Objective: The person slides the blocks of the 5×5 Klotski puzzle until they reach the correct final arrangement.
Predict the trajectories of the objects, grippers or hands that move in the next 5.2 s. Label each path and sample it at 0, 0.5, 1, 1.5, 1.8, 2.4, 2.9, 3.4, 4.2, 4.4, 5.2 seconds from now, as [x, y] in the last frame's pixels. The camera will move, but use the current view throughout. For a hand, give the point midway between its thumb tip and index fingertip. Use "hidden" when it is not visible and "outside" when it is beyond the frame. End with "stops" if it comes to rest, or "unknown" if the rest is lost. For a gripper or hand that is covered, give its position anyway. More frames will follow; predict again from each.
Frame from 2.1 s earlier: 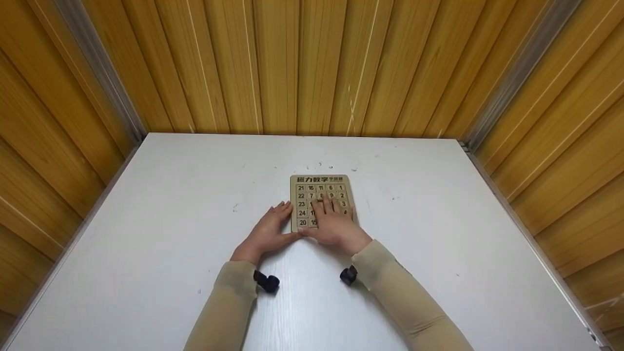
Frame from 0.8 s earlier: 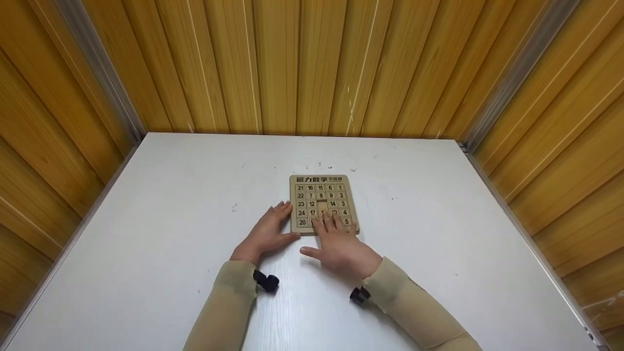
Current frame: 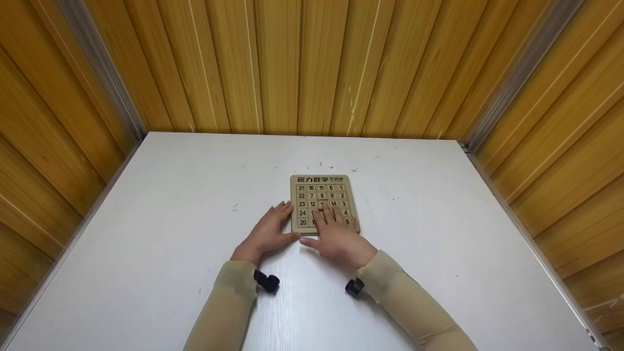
right hand: [313, 227] [313, 227] [314, 242] unknown

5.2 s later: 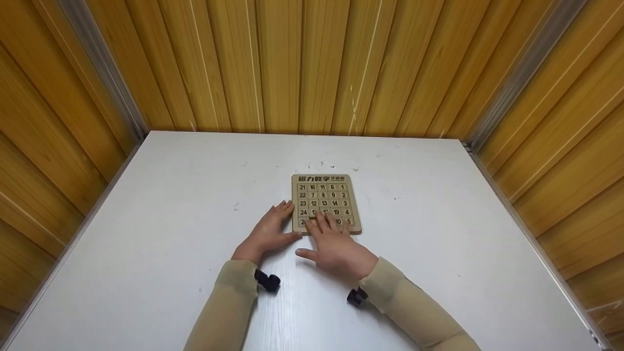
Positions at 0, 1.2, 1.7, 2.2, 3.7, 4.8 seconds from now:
right hand: [307, 237] [319, 235] [311, 225] unknown

